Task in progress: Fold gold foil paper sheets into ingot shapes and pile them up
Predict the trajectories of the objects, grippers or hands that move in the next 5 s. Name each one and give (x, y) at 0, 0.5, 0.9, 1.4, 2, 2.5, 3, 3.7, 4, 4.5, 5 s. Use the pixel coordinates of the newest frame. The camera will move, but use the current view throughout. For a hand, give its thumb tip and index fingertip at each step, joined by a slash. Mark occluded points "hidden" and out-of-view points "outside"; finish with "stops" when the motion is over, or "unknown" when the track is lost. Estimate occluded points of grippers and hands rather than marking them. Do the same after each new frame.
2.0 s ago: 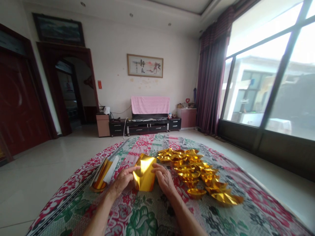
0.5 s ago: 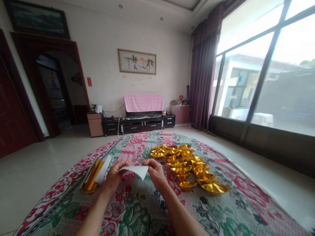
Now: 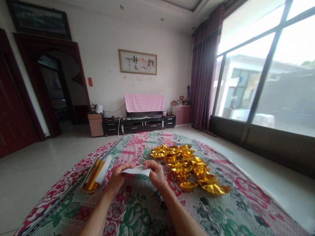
gold foil paper sheet: (137, 171) (138, 178) (140, 180) (140, 181) (140, 175) (141, 174) (140, 176) (140, 171) (141, 171) stops
left hand: (131, 171)/(134, 167) (130, 178)/(134, 175) (131, 181)/(136, 180) (133, 182)/(136, 184) (134, 185)/(135, 184) (132, 173)/(130, 178) (132, 174)/(131, 173) (134, 166)/(134, 166) stops
right hand: (147, 170)/(144, 171) (147, 175)/(143, 179) (150, 183)/(145, 184) (156, 185)/(149, 186) (151, 181)/(149, 186) (151, 173)/(150, 177) (152, 176)/(150, 172) (149, 169)/(152, 160) (150, 167)/(149, 165) (152, 168)/(150, 166) (155, 165)/(151, 164)

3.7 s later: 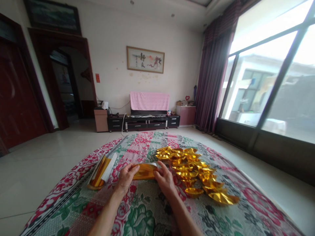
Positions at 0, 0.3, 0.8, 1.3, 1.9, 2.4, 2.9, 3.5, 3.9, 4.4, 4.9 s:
gold foil paper sheet: (145, 172) (146, 173) (147, 174) (148, 173) (149, 172) (149, 172) (150, 172) (150, 173) (149, 173) (149, 178) (148, 179)
left hand: (139, 166)/(139, 166) (140, 167)/(138, 167) (140, 167)/(138, 167) (138, 167)/(139, 167) (139, 166)/(140, 166) (139, 166)/(141, 165) (139, 166)/(141, 165) (140, 167)/(141, 165) (139, 167)/(141, 166) (139, 171)/(140, 173) (139, 172)/(139, 173)
right hand: (154, 171)/(157, 162) (156, 169)/(154, 167) (157, 170)/(155, 168) (160, 168)/(157, 166) (161, 167)/(158, 166) (161, 167)/(159, 167) (161, 167)/(159, 167) (161, 166)/(160, 169) (161, 167)/(161, 171) (160, 171)/(160, 173) (160, 174)/(158, 176)

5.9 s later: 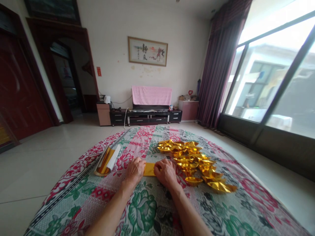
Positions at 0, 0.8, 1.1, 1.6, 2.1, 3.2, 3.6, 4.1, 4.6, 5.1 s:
left hand: (144, 164)/(145, 166) (150, 173)/(146, 166) (149, 174)/(146, 165) (148, 174)/(146, 165) (150, 174)/(146, 167) (134, 173)/(142, 169) (138, 169)/(142, 168) (140, 168)/(142, 168) (138, 173)/(145, 164) (142, 171)/(144, 171)
right hand: (157, 167)/(156, 168) (156, 174)/(155, 169) (159, 174)/(154, 168) (162, 173)/(155, 168) (157, 176)/(155, 167) (158, 179)/(156, 173) (159, 182)/(155, 172) (157, 176)/(155, 175) (157, 171)/(154, 173) (157, 171)/(156, 175)

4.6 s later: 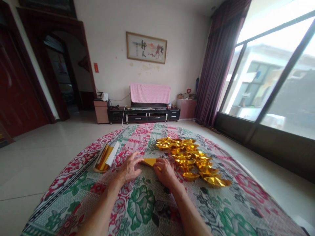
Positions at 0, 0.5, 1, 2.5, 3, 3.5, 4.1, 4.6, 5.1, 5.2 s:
left hand: (137, 169)/(144, 160) (141, 167)/(143, 167) (141, 168)/(143, 167) (141, 166)/(144, 163) (139, 161)/(144, 158) (140, 165)/(142, 167) (140, 164)/(144, 160) (142, 163)/(145, 164) stops
right hand: (156, 167)/(153, 169) (156, 167)/(155, 171) (159, 166)/(156, 166) (159, 164)/(157, 165) (160, 162)/(158, 158) (160, 167)/(157, 168) (158, 161)/(157, 164) stops

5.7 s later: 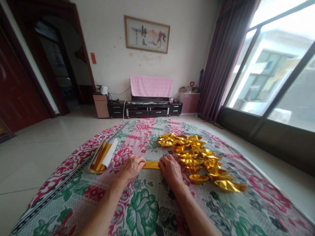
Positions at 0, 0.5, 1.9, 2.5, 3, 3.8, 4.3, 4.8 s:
left hand: (144, 162)/(146, 165) (144, 162)/(146, 165) (142, 162)/(144, 159) (143, 163)/(142, 159) (143, 162)/(141, 152) (143, 163)/(143, 165) stops

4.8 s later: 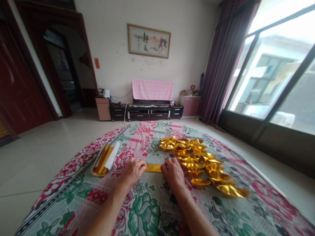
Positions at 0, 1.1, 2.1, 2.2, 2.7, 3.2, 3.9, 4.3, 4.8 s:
left hand: (145, 166)/(145, 170) (145, 166)/(145, 169) (145, 165)/(145, 169) (148, 165)/(146, 169) (155, 169)/(146, 166) (142, 168)/(145, 168) (142, 165)/(144, 162) (143, 164)/(145, 160) (144, 165)/(145, 166)

